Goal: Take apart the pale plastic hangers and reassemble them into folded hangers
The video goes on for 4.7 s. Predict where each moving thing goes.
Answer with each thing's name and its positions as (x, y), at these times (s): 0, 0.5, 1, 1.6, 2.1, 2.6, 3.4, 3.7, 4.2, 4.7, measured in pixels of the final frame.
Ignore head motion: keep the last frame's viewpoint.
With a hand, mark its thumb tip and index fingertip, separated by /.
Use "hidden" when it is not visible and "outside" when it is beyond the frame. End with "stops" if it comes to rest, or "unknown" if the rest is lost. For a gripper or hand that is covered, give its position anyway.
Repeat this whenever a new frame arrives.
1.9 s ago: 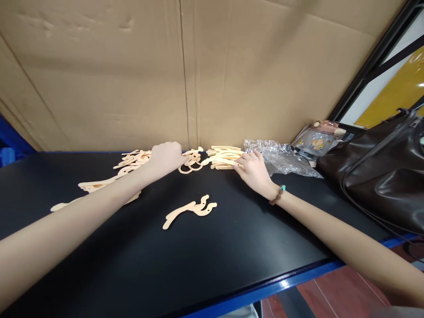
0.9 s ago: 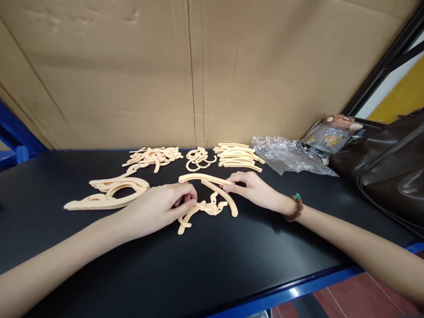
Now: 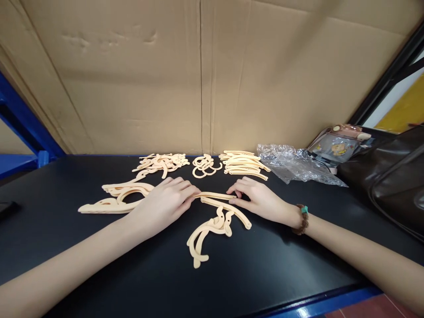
pale plastic hanger hook: (205, 231) (205, 231) (205, 231) (202, 236) (205, 239) (227, 187) (240, 182) (237, 181) (238, 184) (236, 189)
pale grooved hanger arm: (213, 195) (212, 196) (193, 180) (192, 199) (194, 207) (164, 211) (171, 209) (171, 208) (175, 209) (184, 205)
left hand: (196, 196)/(199, 197) (200, 195)/(199, 192) (193, 177)/(188, 180) (203, 206)/(201, 202) (207, 209)/(200, 211) (214, 236)/(208, 242) (210, 223)/(204, 230) (212, 218)/(204, 226) (215, 223)/(208, 230) (217, 226)/(211, 232)
right hand: (229, 200)/(228, 196) (234, 186)/(237, 197) (233, 193)/(229, 192) (219, 259)/(231, 243) (226, 234)/(228, 239) (227, 205)/(227, 210) (227, 208)/(222, 207) (226, 205)/(232, 202) (226, 211)/(227, 198) (226, 218)/(231, 201)

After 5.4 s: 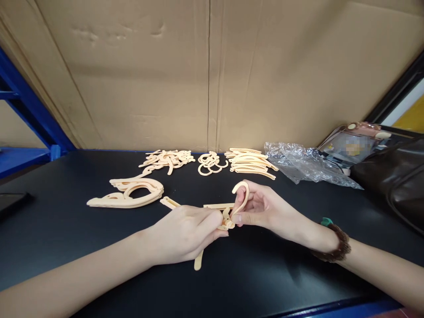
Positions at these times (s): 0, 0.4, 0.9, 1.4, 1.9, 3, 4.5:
pale plastic hanger hook: (246, 188) (247, 191) (250, 187) (230, 172) (214, 174) (207, 174) (211, 179)
pale grooved hanger arm: (185, 210) (186, 209) (187, 209) (180, 206) (183, 203) (184, 204) (180, 234)
pale grooved hanger arm: (227, 206) (227, 206) (227, 206) (227, 206) (231, 206) (238, 188) (241, 201)
left hand: (224, 231)/(214, 239) (224, 226)/(214, 237) (221, 217)/(214, 221) (213, 202)/(214, 200) (209, 196)/(201, 201) (212, 194)/(200, 204) (215, 196)/(217, 203)
right hand: (232, 227)/(245, 207) (229, 220)/(241, 212) (230, 211)/(243, 210) (239, 196)/(237, 194) (238, 203)/(240, 207) (249, 188)/(249, 194) (234, 204)/(231, 198)

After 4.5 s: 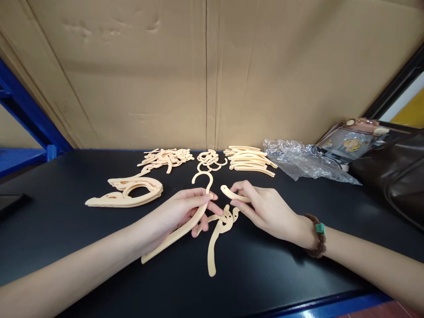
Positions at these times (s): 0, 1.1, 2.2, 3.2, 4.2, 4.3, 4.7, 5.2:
pale plastic hanger hook: (210, 177) (221, 180) (229, 184) (227, 184) (226, 171) (226, 170) (220, 168) (231, 176)
pale grooved hanger arm: (180, 232) (183, 235) (194, 229) (198, 225) (201, 213) (201, 213) (204, 208) (200, 186)
left hand: (214, 194)/(217, 201) (225, 206)/(233, 202) (227, 216)/(229, 218) (226, 215)/(219, 218) (222, 206)/(225, 196) (220, 206)/(225, 197) (218, 206)/(223, 195) (207, 195)/(212, 196)
right hand: (234, 201)/(231, 195) (234, 203)/(233, 206) (233, 211)/(230, 213) (232, 213)/(231, 214) (232, 207)/(230, 204) (232, 207)/(229, 204) (233, 203)/(230, 200) (230, 204)/(235, 203)

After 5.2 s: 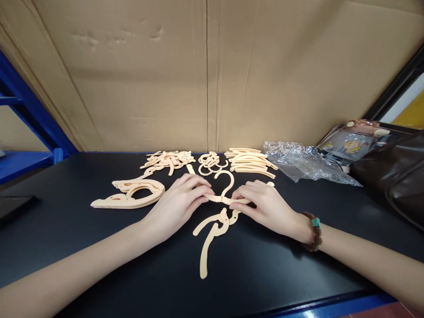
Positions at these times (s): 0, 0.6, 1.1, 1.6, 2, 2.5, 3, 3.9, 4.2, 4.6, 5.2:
pale plastic hanger hook: (231, 178) (226, 193) (230, 179) (233, 183) (241, 191) (240, 190) (240, 189) stops
pale grooved hanger arm: (201, 188) (212, 194) (230, 206) (227, 197) (238, 203) (231, 200) (231, 207) stops
pale grooved hanger arm: (245, 200) (223, 182) (233, 172) (238, 179) (243, 185) (243, 184) (245, 185) (244, 183) stops
flat notched hanger end piece: (211, 219) (211, 219) (211, 219) (214, 227) (217, 233) (212, 217) (199, 191) (198, 200) (190, 195) (196, 192) (194, 190)
flat notched hanger end piece: (211, 235) (211, 235) (211, 235) (217, 233) (226, 239) (222, 235) stops
left hand: (207, 197)/(212, 198) (216, 209)/(224, 208) (218, 214)/(229, 205) (223, 240)/(227, 237) (219, 240)/(232, 227) (212, 222)/(217, 217) (204, 191)/(208, 197) (207, 201)/(213, 197) (202, 191)/(204, 198) (196, 195)/(205, 195) (195, 189)/(205, 192)
right hand: (230, 206)/(235, 204) (231, 200)/(226, 197) (241, 184)/(235, 183) (246, 191)/(237, 187) (254, 200)/(246, 194) (240, 209)/(235, 207) (242, 212)/(239, 210) (238, 214)/(240, 212) (238, 213)/(241, 212) (237, 214)/(241, 213) (232, 211)/(241, 212)

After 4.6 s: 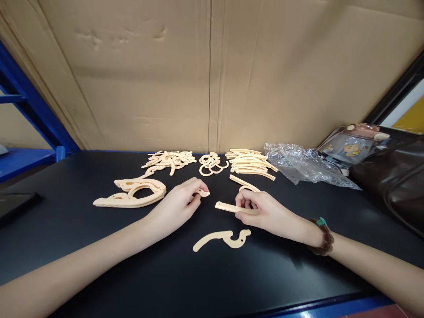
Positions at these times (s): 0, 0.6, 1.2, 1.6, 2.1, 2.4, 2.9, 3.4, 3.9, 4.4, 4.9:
pale plastic hanger hook: (243, 187) (242, 188) (243, 186) (243, 181) (239, 183) (238, 183) (239, 183) (234, 186) stops
pale grooved hanger arm: (233, 208) (233, 207) (234, 207) (234, 208) (231, 216) stops
pale grooved hanger arm: (246, 184) (245, 183) (248, 182) (250, 178) (246, 180) (245, 179) (245, 178) (237, 183) stops
flat notched hanger end piece: (197, 193) (196, 190) (202, 195) (204, 204) (207, 213) (207, 214) (207, 220) (205, 218) hidden hidden hidden
left hand: (198, 195)/(206, 196) (197, 189)/(206, 192) (213, 207)/(211, 201) (220, 214)/(207, 209) (222, 222)/(208, 220) (224, 221)/(204, 225) (222, 224)/(205, 228) (226, 226)/(208, 226) (226, 224)/(205, 226) (224, 225)/(205, 229) (224, 222)/(220, 214)
right hand: (238, 215)/(241, 214) (233, 212)/(241, 213) (235, 212)/(243, 213) (235, 212)/(243, 213) (232, 223)/(241, 221) (233, 223)/(241, 220) (232, 226)/(241, 223) stops

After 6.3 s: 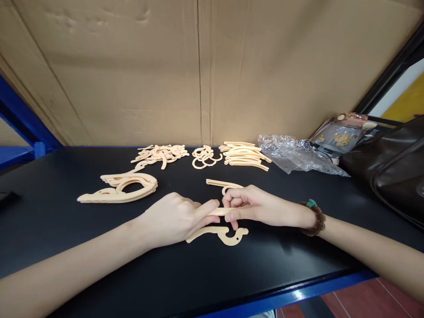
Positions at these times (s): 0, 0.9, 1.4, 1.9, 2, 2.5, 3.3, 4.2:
pale plastic hanger hook: (225, 187) (228, 181) (229, 181) (228, 186) (228, 185) (229, 180) (235, 179) (235, 179)
pale grooved hanger arm: (225, 211) (225, 209) (225, 207) (224, 205) (226, 199) (225, 202) (227, 212) (226, 212)
pale grooved hanger arm: (227, 185) (230, 178) (231, 178) (228, 183) (227, 182) (229, 176) (241, 172) (244, 171)
flat notched hanger end piece: hidden hidden hidden (184, 205) (184, 193) (204, 179) (200, 207) (215, 206)
left hand: (217, 219)/(208, 213) (210, 211)/(222, 199) (212, 210)/(217, 200) (210, 209)/(218, 194) (207, 205)/(214, 197) (187, 196)/(209, 202) (220, 215)/(216, 193) (209, 216)/(228, 209)
right hand: (224, 218)/(231, 218) (226, 217)/(234, 213) (227, 215)/(235, 211) (227, 210)/(231, 209) (225, 206)/(232, 206) (225, 205)/(231, 200) (234, 185)/(236, 186) (235, 186)/(236, 187)

